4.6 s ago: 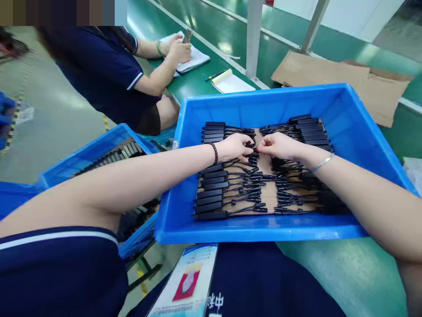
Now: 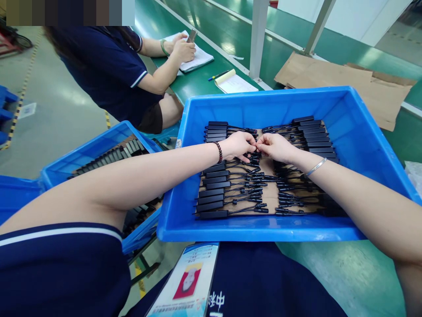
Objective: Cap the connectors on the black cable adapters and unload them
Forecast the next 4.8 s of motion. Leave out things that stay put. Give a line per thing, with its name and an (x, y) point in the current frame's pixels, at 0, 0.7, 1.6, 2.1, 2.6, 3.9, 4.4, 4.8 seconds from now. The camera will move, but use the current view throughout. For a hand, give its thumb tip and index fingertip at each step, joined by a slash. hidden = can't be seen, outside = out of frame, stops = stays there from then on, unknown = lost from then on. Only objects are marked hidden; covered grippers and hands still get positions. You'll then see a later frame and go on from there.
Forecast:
left hand: (256, 150)/(257, 149) (257, 149)/(258, 147) (248, 173)/(252, 170) (244, 170)/(251, 172) (250, 174)/(248, 174) (250, 184)/(254, 183) (252, 199)/(250, 188) (247, 196)/(246, 194)
right hand: (258, 147)/(258, 149) (261, 150)/(262, 150) (273, 141)/(273, 138) (270, 142)/(270, 141) (270, 145)/(269, 143) (270, 150)/(270, 146) (266, 152)/(269, 148) (265, 153)/(267, 150)

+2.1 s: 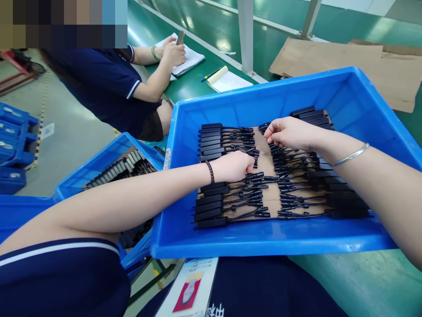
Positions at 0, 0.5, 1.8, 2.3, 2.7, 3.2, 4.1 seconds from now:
bunch of black adapter cables: (251, 188) (251, 188) (253, 185) (254, 189) (254, 192) (245, 182) (250, 179)
left hand: (241, 173)/(249, 175) (247, 177)/(245, 178) (247, 188)/(253, 186) (251, 204)/(248, 192) (245, 201)/(245, 199) (248, 199)/(254, 193) (253, 192)/(255, 184)
right hand: (266, 141)/(266, 139) (267, 144)/(265, 142) (266, 149)/(266, 145) (262, 151)/(265, 148) (262, 153)/(264, 150) (260, 151)/(263, 147) (262, 182)/(260, 179)

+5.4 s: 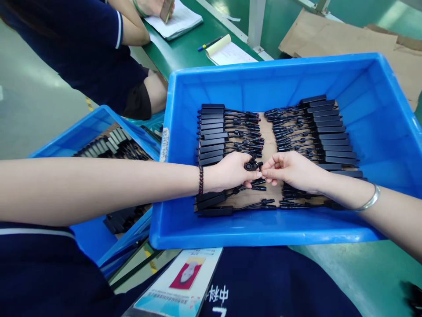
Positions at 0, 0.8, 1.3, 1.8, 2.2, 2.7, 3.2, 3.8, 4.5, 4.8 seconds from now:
right hand: (262, 174)/(263, 173) (262, 180)/(263, 181) (268, 169)/(267, 173) (271, 169)/(266, 169) (267, 165)/(267, 170) (266, 166)/(262, 169) (266, 172)/(261, 163) (266, 174)/(267, 175) (266, 168)/(267, 167) (264, 169)/(264, 170)

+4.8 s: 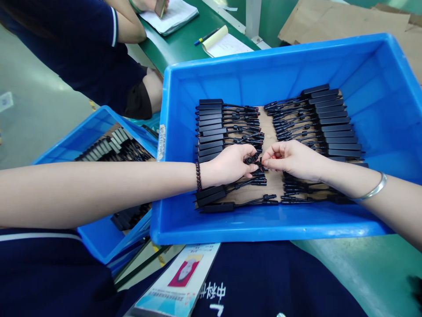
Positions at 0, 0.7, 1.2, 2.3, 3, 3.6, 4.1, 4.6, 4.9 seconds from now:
left hand: (258, 168)/(257, 163) (259, 170)/(258, 168) (263, 169)/(258, 168) (263, 160)/(260, 159) (262, 167)/(263, 167) (264, 165)/(264, 164) (260, 161)/(263, 160) (259, 160)/(262, 158) (256, 159)/(260, 156)
right hand: (264, 164)/(264, 165) (262, 167)/(264, 169) (267, 165)/(264, 163) (265, 158)/(267, 159) (266, 164)/(268, 167) (272, 163)/(266, 157) (268, 144)/(270, 156) (264, 158)/(265, 155) (262, 157)/(265, 156)

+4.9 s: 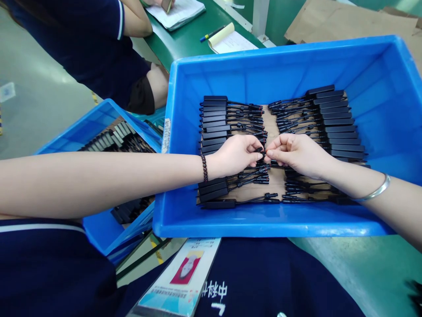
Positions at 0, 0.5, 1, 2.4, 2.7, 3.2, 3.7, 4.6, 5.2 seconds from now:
bunch of black adapter cables: (258, 153) (259, 156) (262, 154) (267, 167) (268, 167) (269, 167) (274, 165) (268, 171) (264, 166)
left hand: (259, 158)/(263, 154) (265, 161)/(265, 162) (267, 157)/(269, 155) (265, 166)/(264, 168) unknown
right hand: (265, 155)/(268, 154) (268, 157)/(269, 159) (270, 155)/(272, 159) (271, 163)/(270, 165) (272, 169)/(274, 173) (270, 167)/(272, 171) (271, 156)/(271, 160) (274, 163)/(277, 169) (270, 172)/(270, 170)

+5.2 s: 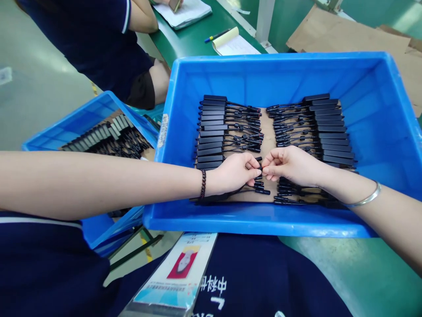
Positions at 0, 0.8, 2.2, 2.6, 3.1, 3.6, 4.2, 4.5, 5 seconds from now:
bunch of black adapter cables: (257, 166) (258, 166) (260, 167) (248, 180) stops
left hand: (260, 172)/(259, 171) (260, 173)/(260, 173) (265, 176)/(264, 177) (258, 202)/(262, 193) (209, 130)/(206, 121) (208, 133)/(200, 129) (202, 122)/(200, 129) (206, 122)/(202, 127) (203, 105)/(203, 116)
right hand: (263, 172)/(264, 171) (266, 170)/(267, 173) (279, 157)/(280, 158) (277, 142)/(272, 144) (257, 122)/(256, 123) (217, 120)/(217, 100) (221, 124)/(216, 108) (222, 127)/(216, 107) (227, 126)/(219, 96)

